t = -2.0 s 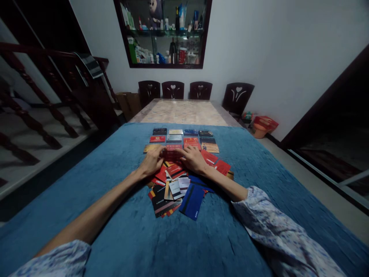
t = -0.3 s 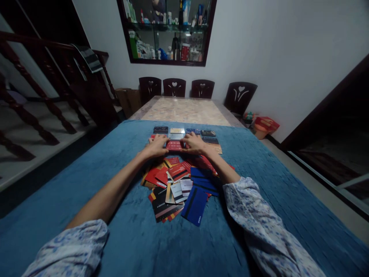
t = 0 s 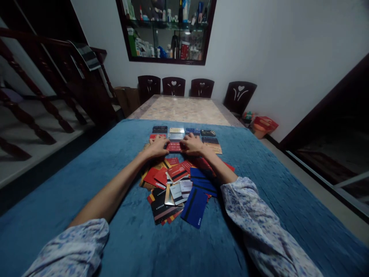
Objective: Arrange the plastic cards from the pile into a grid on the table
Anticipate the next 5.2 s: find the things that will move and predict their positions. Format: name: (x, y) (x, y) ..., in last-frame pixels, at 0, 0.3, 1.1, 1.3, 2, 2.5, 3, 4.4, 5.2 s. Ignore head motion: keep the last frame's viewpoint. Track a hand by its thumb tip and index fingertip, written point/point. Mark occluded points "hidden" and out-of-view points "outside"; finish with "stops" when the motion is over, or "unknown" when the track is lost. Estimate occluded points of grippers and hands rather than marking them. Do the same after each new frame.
blue card with white lettering: (199, 174) (199, 174) (199, 174) (199, 174) (199, 174) (199, 174) (199, 174) (206, 174) (204, 163)
left hand: (167, 152)/(170, 146) (168, 152)/(170, 148) (167, 152)/(170, 149) (167, 152)/(169, 149) (178, 151)/(182, 150) (190, 162)/(192, 161) (191, 171)/(193, 171) (195, 169)/(195, 172) (188, 161)/(201, 155)
right hand: (182, 152)/(181, 146) (182, 151)/(182, 148) (183, 152)/(180, 148) (182, 152)/(180, 148) (187, 145)/(183, 142) (205, 157)/(202, 156) (211, 173)/(207, 164) (210, 171)/(206, 172) (211, 163)/(204, 156)

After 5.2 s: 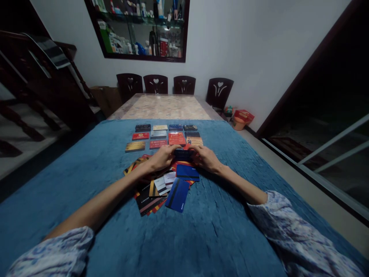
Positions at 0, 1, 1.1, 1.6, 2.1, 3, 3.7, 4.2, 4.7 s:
blue card with white lettering: (183, 155) (184, 154) (183, 154) (183, 154) (183, 154) (182, 151) (179, 138) (178, 131) (177, 126)
left hand: (172, 156)/(183, 149) (174, 159)/(180, 149) (174, 159)/(180, 148) (175, 160)/(179, 149) (175, 162)/(179, 152) (173, 158)/(177, 151) (171, 146)/(175, 139) (172, 138)/(174, 131) (171, 133)/(173, 128)
right hand: (193, 156)/(187, 150) (190, 161)/(185, 148) (190, 161)/(185, 148) (190, 161)/(186, 149) (190, 162)/(186, 150) (188, 159)/(186, 148) (184, 147)/(183, 137) (183, 139)/(182, 131) (182, 133)/(181, 127)

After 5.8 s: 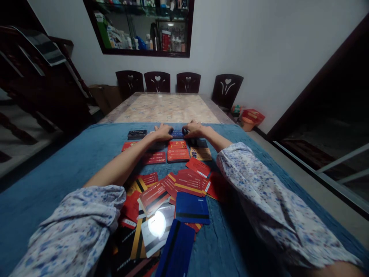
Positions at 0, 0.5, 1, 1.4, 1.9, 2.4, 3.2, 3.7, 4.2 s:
right hand: (185, 138)/(182, 133) (187, 138)/(183, 134) (186, 138)/(183, 134) (188, 136)/(181, 127) (192, 134)/(188, 135) (203, 150)/(199, 151) (206, 173)/(202, 168) (206, 176)/(203, 168) (210, 174)/(205, 169)

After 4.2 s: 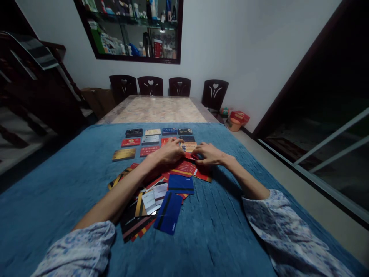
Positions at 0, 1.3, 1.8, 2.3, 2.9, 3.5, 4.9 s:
red card with gold emblem: (189, 157) (190, 152) (189, 152) (189, 151) (189, 150) (188, 148) (158, 147)
left hand: (181, 156)/(183, 161) (180, 152)/(187, 150) (180, 153)/(185, 149) (179, 152)/(184, 151) (180, 155)/(184, 148) (181, 154)/(183, 147) (149, 154)/(153, 148)
right hand: (197, 162)/(193, 159) (199, 151)/(193, 148) (199, 152)/(193, 148) unknown

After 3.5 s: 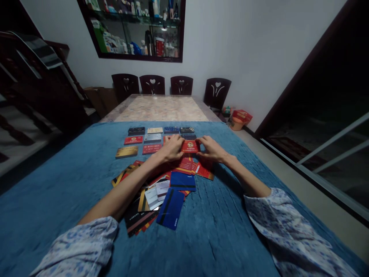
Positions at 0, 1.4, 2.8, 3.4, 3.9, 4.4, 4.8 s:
red card with gold emblem: (190, 146) (157, 145) (128, 140) (129, 140) (128, 140) (127, 140) (130, 141)
left hand: (182, 151)/(184, 145) (151, 152)/(155, 146) (126, 147)/(130, 142) (126, 147)/(129, 145) (125, 147)/(130, 145) (124, 148)/(127, 146) (123, 145)/(129, 140)
right hand: (197, 153)/(194, 143) (168, 151)/(168, 144) (140, 145)/(142, 140) (141, 145)/(141, 141) (142, 144)/(140, 141) (143, 144)/(141, 141) (140, 143)/(141, 139)

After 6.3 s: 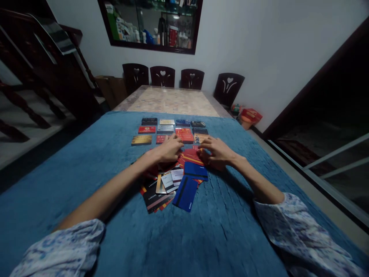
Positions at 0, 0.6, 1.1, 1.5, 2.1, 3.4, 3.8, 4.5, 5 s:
dark red card with gold stripe: (192, 156) (193, 156) (193, 155) (194, 155) (194, 155) (194, 150) stops
left hand: (179, 153)/(182, 153) (182, 159)/(184, 160) (182, 160)/(183, 162) (182, 161)/(182, 163) (182, 154)/(185, 159) (184, 151)/(192, 146) (183, 151)/(192, 145) (185, 155)/(188, 150) (185, 156)/(187, 150)
right hand: (200, 154)/(198, 152) (200, 164)/(199, 160) (203, 167)/(200, 163) (205, 165)/(201, 164) (207, 157)/(202, 162) (203, 151)/(196, 144) (201, 154)/(195, 144) stops

